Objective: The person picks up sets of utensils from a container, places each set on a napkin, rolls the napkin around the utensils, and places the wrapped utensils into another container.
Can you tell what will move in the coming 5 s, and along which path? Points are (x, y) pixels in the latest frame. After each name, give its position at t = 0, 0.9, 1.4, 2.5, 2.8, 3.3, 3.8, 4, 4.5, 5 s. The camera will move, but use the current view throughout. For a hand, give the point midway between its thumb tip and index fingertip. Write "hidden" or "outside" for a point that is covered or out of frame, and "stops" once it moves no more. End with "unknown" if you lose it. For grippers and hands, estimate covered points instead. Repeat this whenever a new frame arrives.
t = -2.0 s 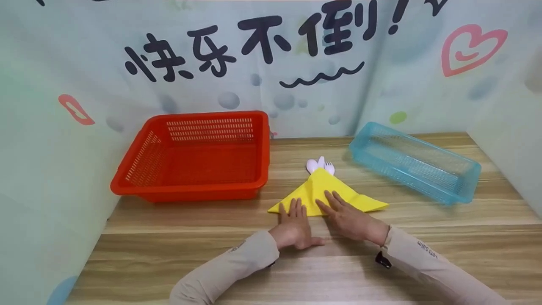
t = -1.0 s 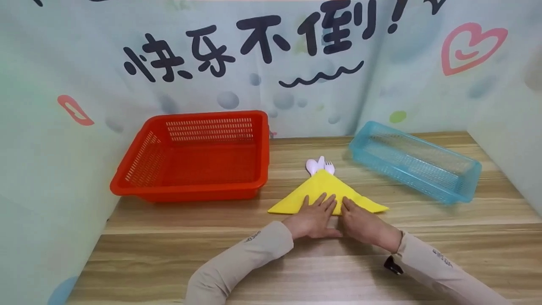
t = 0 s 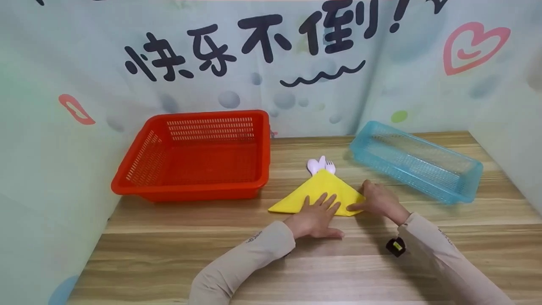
right hand: (354, 194) (358, 194) (351, 188) (337, 180) (331, 181) (319, 187) (321, 197) (323, 200) (334, 205) (331, 203)

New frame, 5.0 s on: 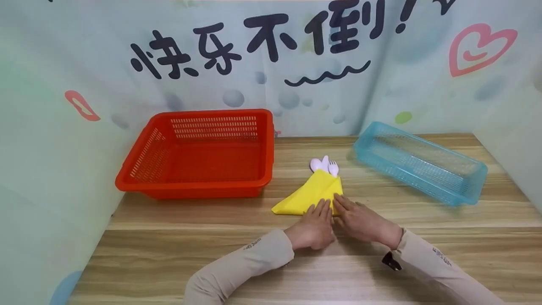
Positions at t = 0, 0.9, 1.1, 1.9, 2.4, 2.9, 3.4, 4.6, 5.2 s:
yellow napkin: (319, 193) (320, 192) (320, 192) (320, 192) (320, 193) (321, 194) (323, 191) (324, 187) (331, 186)
left hand: (334, 218) (335, 217) (333, 216) (324, 211) (323, 211) (316, 216) (317, 211) (318, 200) (333, 184)
right hand: (334, 203) (334, 216) (334, 217) (329, 201) (329, 202) (328, 204) (326, 205) (323, 201) (322, 201)

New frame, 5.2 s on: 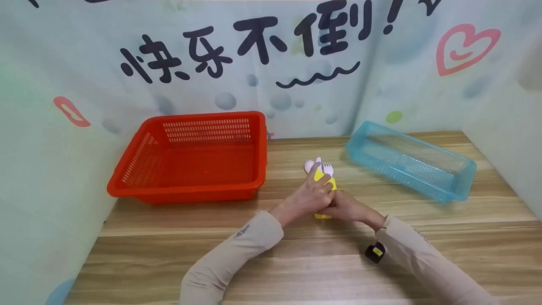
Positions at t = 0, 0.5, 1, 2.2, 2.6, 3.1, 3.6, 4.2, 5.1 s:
pale pink plastic utensil set: (319, 168) (319, 167) (319, 167) (322, 168) (321, 169) (323, 169) (322, 168) (320, 167) (319, 140)
left hand: (326, 184) (330, 180) (319, 206) (321, 209) (324, 214) (325, 213) (318, 192) (314, 186) (325, 176)
right hand: (315, 202) (323, 193) (323, 193) (336, 203) (340, 201) (337, 191) (329, 191) (325, 192) (324, 175)

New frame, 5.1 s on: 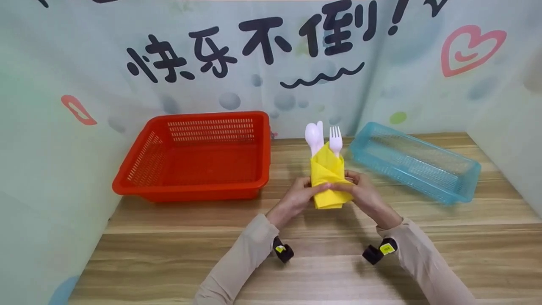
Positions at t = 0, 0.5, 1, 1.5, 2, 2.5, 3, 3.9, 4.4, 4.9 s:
yellow napkin: (328, 176) (322, 175) (322, 177) (319, 187) (315, 186) (315, 185) (316, 188) (317, 192) (319, 192) (328, 178)
pale pink plastic utensil set: (323, 141) (313, 139) (310, 142) (300, 152) (295, 152) (293, 151) (300, 151) (307, 153) (312, 154) (328, 139)
left hand: (329, 176) (321, 171) (323, 173) (321, 167) (316, 164) (314, 163) (317, 168) (321, 171) (324, 172) (326, 186)
right hand: (327, 175) (338, 181) (332, 188) (332, 198) (330, 196) (333, 194) (327, 193) (320, 200) (320, 201) (327, 189)

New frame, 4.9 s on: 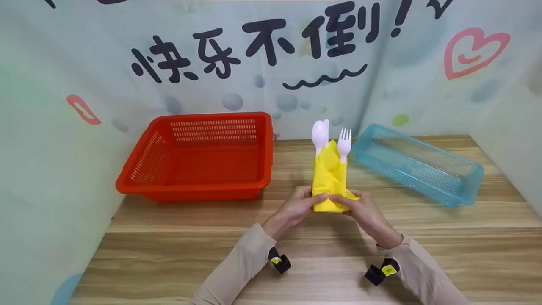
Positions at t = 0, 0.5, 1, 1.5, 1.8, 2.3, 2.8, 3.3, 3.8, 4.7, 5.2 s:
yellow napkin: (329, 179) (326, 174) (321, 167) (320, 164) (319, 164) (318, 164) (318, 165) (319, 167) (320, 172) (317, 181) (316, 182)
pale pink plastic utensil set: (330, 141) (322, 137) (312, 131) (308, 128) (306, 127) (308, 127) (311, 127) (314, 128) (315, 135) (312, 144) (313, 146)
left hand: (328, 187) (325, 182) (324, 173) (324, 171) (323, 171) (321, 172) (320, 172) (319, 173) (320, 175) (319, 181) (318, 182)
right hand: (328, 190) (333, 176) (328, 180) (332, 174) (333, 172) (332, 173) (332, 173) (331, 175) (328, 178) (326, 186) (325, 187)

